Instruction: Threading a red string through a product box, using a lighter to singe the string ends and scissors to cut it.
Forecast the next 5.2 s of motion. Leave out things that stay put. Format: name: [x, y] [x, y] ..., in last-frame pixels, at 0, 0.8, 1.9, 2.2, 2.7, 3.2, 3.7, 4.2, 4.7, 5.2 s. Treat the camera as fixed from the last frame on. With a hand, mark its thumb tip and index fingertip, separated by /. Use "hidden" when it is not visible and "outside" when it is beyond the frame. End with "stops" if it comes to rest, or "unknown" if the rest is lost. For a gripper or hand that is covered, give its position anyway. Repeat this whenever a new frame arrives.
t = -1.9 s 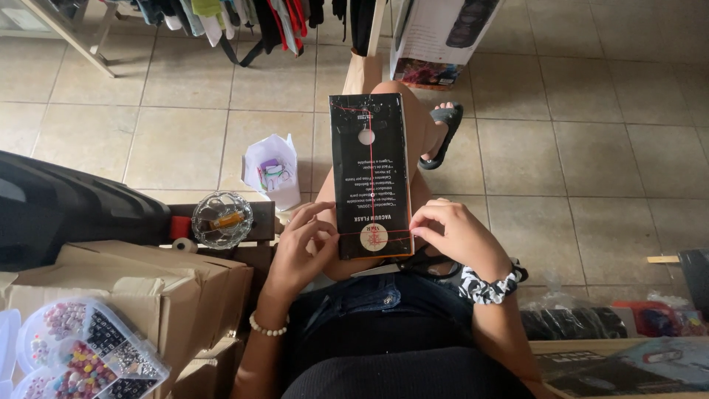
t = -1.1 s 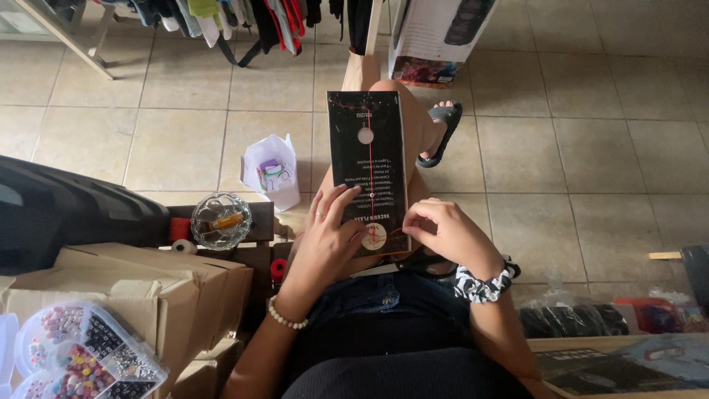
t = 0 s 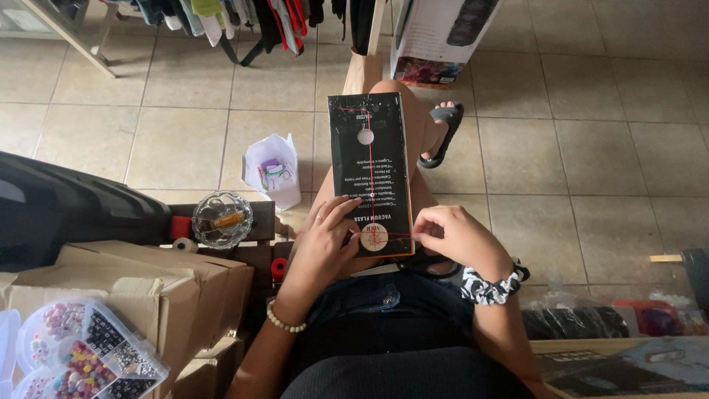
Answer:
red string: [379, 233] [377, 233] [379, 230] [377, 232] [375, 231] [376, 229] [378, 232] [390, 223] [390, 207] [387, 213]
left hand: [358, 236]/[354, 234] [358, 236]/[354, 235] [353, 236]/[350, 237] [344, 233]/[348, 233] [321, 256]/[324, 239] [312, 262]/[315, 256] [366, 255]/[381, 243] [374, 221]/[370, 218] [371, 213]/[368, 209] [369, 214]/[366, 206]
right hand: [420, 240]/[418, 239] [423, 238]/[421, 238] [427, 229]/[426, 230] [432, 233]/[428, 230] [415, 240]/[410, 237] [401, 256]/[399, 255] [387, 281]/[376, 274] [440, 243]/[430, 240] [472, 207]/[468, 199] [456, 226]/[451, 221]

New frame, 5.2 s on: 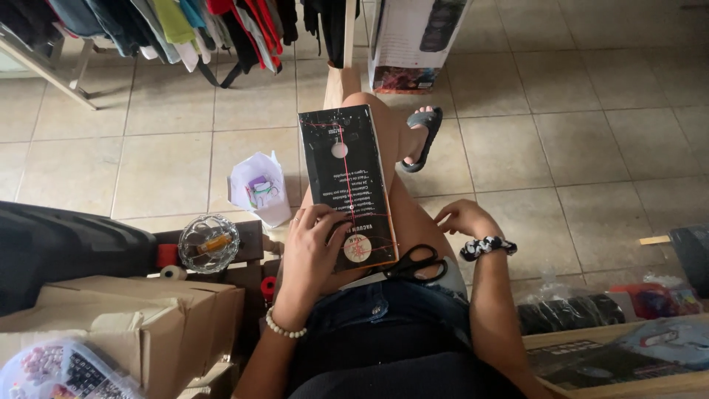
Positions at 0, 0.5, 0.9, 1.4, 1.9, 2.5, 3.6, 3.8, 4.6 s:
red string: [371, 222] [377, 220] [356, 230] [366, 225] [362, 227] [357, 221] [355, 212] [355, 218] [352, 227]
left hand: [351, 225]/[347, 218] [360, 228]/[364, 209] [374, 247]/[379, 244] [361, 244]/[362, 240] [376, 252]/[373, 243] [348, 235]/[345, 227] [345, 223]/[343, 223] [316, 236]/[306, 223] [168, 266]/[151, 270]
right hand: [442, 228]/[437, 223] [443, 194]/[435, 189] [397, 239]/[393, 229] [401, 239]/[395, 232] [381, 242]/[378, 238] [379, 216]/[375, 215] [378, 200]/[368, 195] [419, 211]/[404, 204] [450, 226]/[449, 224]

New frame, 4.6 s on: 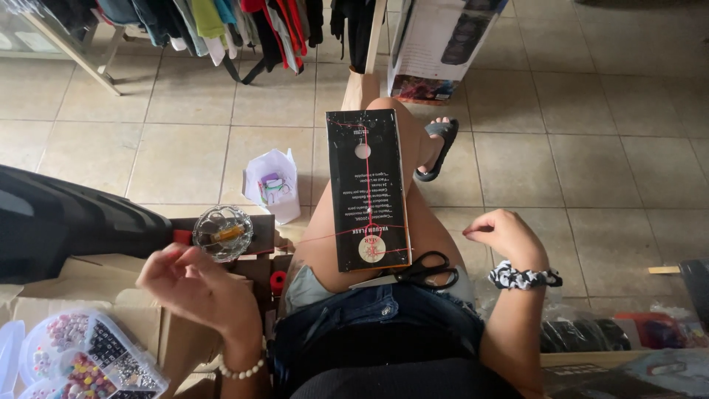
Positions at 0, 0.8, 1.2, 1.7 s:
left hand: [194, 246]/[178, 248] [355, 235]/[354, 233] [354, 237]/[354, 234] [347, 241]/[347, 240]
right hand: [464, 236]/[462, 234] [393, 235]/[397, 233] [397, 235]/[396, 230] [407, 236]/[404, 231]

